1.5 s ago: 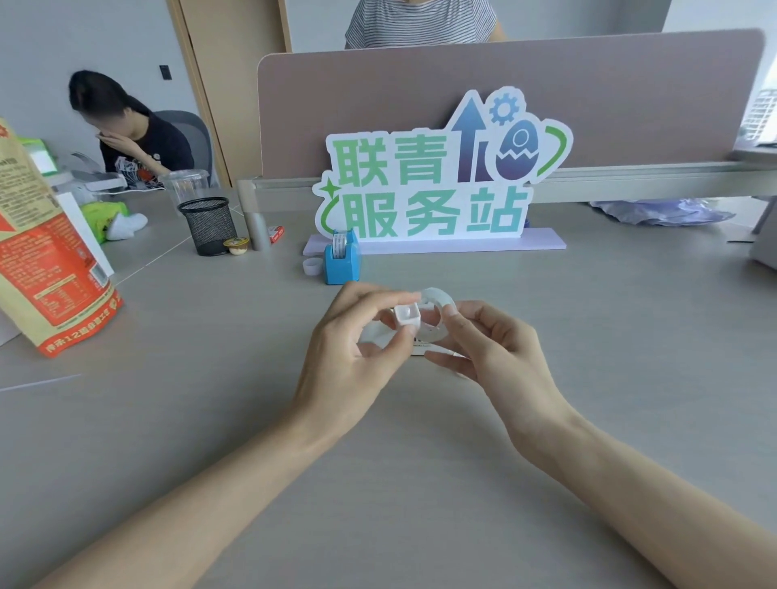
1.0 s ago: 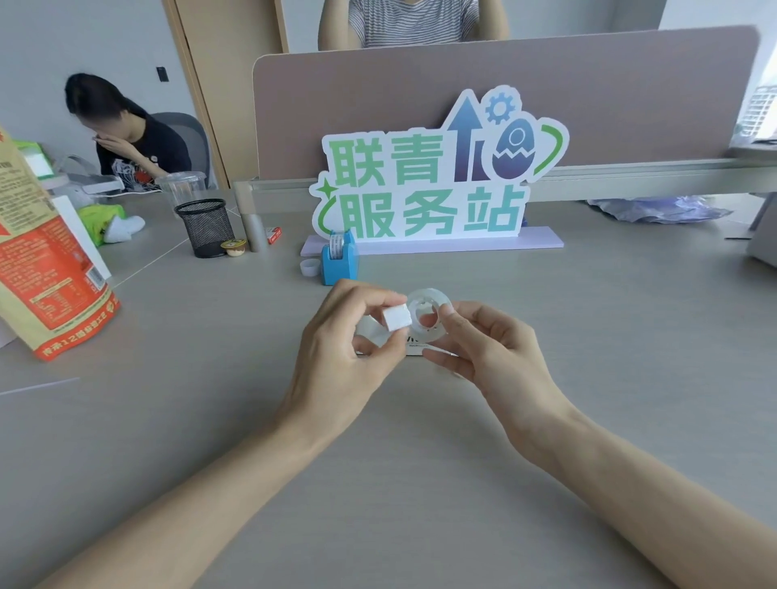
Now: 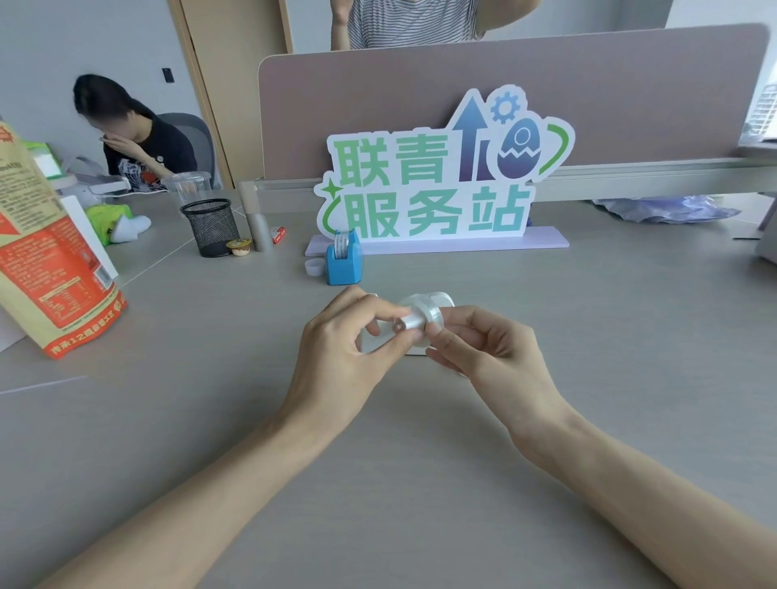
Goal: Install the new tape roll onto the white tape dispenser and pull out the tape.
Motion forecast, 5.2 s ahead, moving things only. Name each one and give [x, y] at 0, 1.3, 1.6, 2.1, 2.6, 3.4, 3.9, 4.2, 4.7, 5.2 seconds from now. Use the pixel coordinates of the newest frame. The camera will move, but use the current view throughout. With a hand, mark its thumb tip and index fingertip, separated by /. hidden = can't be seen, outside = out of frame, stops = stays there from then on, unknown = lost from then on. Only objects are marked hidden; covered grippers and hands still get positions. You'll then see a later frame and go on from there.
small white plastic spindle: [410, 321] [408, 310] [409, 312] [416, 312] [410, 308] [411, 312] [408, 311] [411, 309] [429, 314] [423, 312]
left hand: [415, 331]/[409, 319] [411, 319]/[404, 304] [411, 322]/[407, 309] [418, 320]/[417, 301] [412, 313]/[411, 299] [414, 316]/[413, 298] [411, 316]/[413, 301] [415, 317]/[413, 306] [414, 310]/[418, 293] [426, 324]/[416, 319]
right hand: [429, 327]/[420, 324] [427, 321]/[417, 318] [429, 325]/[418, 321] [433, 319]/[422, 312] [431, 320]/[421, 311] [427, 326]/[416, 314] [424, 327]/[416, 315] [429, 328]/[419, 313] [445, 315]/[432, 308] [431, 319]/[424, 299]

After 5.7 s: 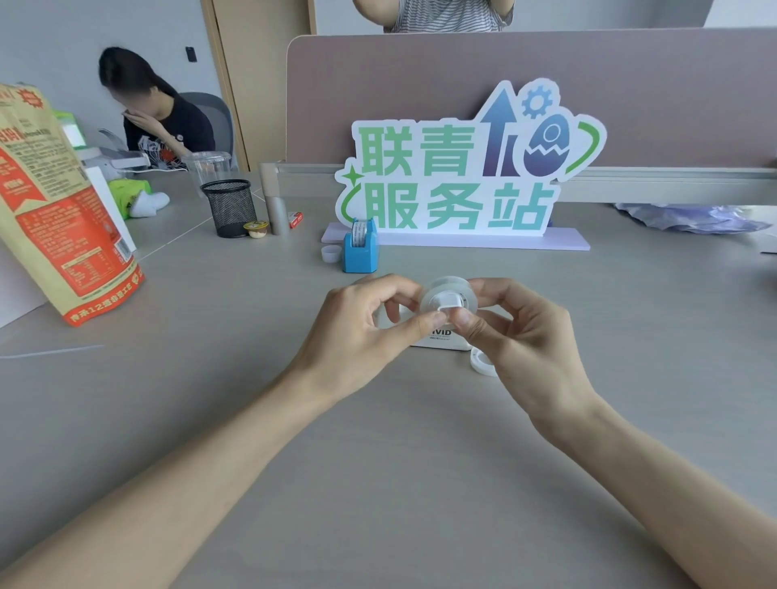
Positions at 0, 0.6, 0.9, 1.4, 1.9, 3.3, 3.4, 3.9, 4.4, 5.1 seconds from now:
clear tape roll: [449, 301] [451, 302] [450, 304] [468, 289] [458, 298] [452, 308] [452, 308] [450, 275] [443, 295] [443, 297]
small white plastic spindle: [449, 302] [451, 302] [450, 302] [469, 292] [457, 304] [452, 316] [451, 317] [449, 277] [442, 296] [443, 299]
left hand: [442, 314]/[433, 311] [448, 311]/[436, 309] [448, 309]/[437, 311] [401, 263]/[430, 297] [424, 301]/[430, 308] [424, 288]/[422, 296] [426, 298]/[423, 303] [414, 258]/[416, 247] [412, 273]/[419, 270] [416, 276]/[425, 272]
right hand: [452, 309]/[452, 296] [452, 308]/[457, 297] [449, 308]/[456, 300] [475, 296]/[470, 281] [462, 311]/[468, 296] [456, 324]/[466, 288] [457, 326]/[457, 290] [458, 271]/[451, 251] [450, 293]/[448, 262] [453, 295]/[449, 256]

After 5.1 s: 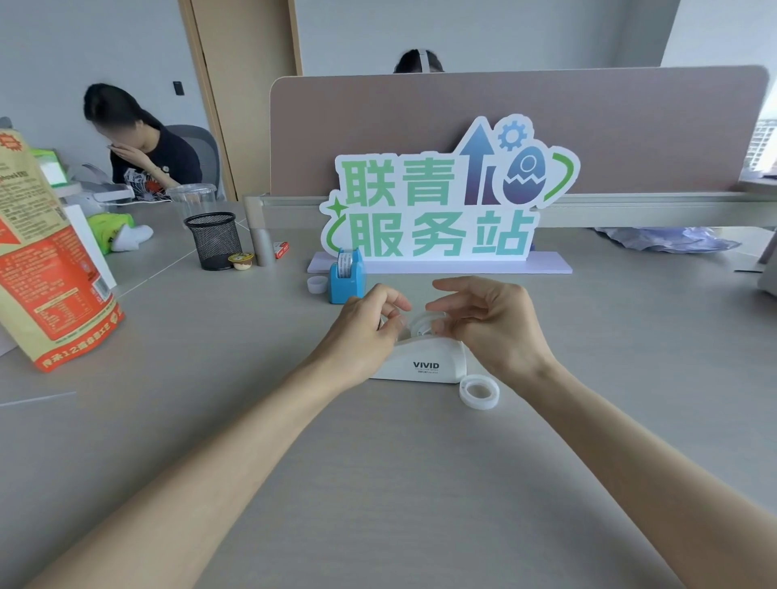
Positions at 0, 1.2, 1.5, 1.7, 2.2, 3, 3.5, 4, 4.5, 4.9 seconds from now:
clear tape roll: [430, 329] [430, 330] [430, 331] [430, 330] [431, 331] [430, 330] [432, 330] [421, 332] [418, 328] [414, 293]
white tape dispenser: [416, 357] [416, 357] [416, 357] [416, 357] [416, 357] [416, 357] [416, 355] [416, 353] [416, 346] [413, 310]
left hand: [401, 310]/[410, 305] [390, 302]/[400, 290] [350, 295]/[362, 287] [343, 298]/[353, 288] [341, 307]/[349, 298] [360, 342]/[369, 334] [379, 371]/[374, 325] [382, 346]/[378, 347] [409, 375]/[402, 335] [405, 330]/[403, 316]
right hand: [439, 327]/[434, 289] [447, 333]/[430, 312] [444, 331]/[432, 312] [445, 331]/[434, 312] [443, 330]/[434, 316] [443, 331]/[435, 314] [475, 338]/[447, 330] [454, 359]/[437, 340] [424, 374]/[434, 331] [416, 326]/[429, 292]

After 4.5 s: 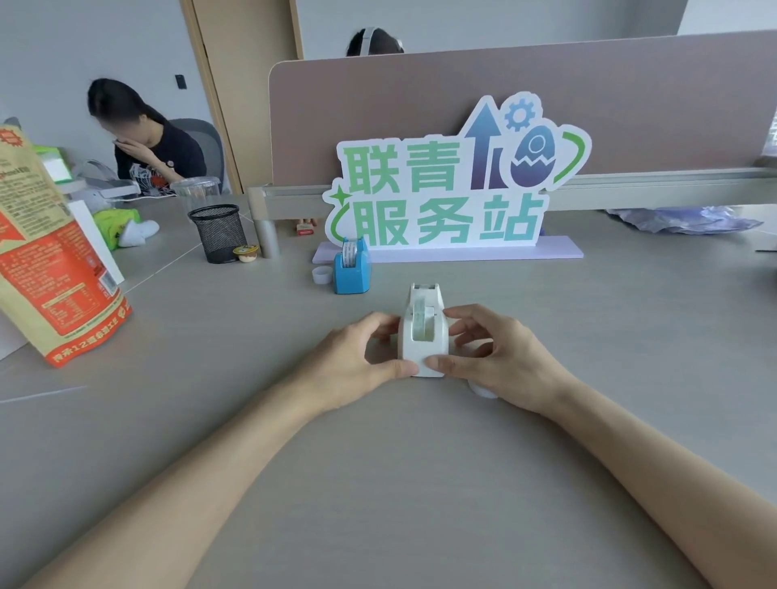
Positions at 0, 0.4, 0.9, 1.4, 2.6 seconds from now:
clear tape roll: [424, 316] [419, 281] [415, 254] stops
white tape dispenser: [422, 334] [419, 298] [415, 269] stops
thin white tape ring: [484, 386] [484, 386] [484, 386] [476, 368] [464, 282]
left hand: [416, 364]/[408, 324] [412, 319]/[409, 305] [409, 287]/[397, 288] [407, 317]/[403, 299] [408, 328]/[416, 317]
right hand: [431, 363]/[440, 319] [422, 314]/[435, 280] [419, 283]/[425, 288] [451, 317]/[488, 352] [461, 286]/[473, 277]

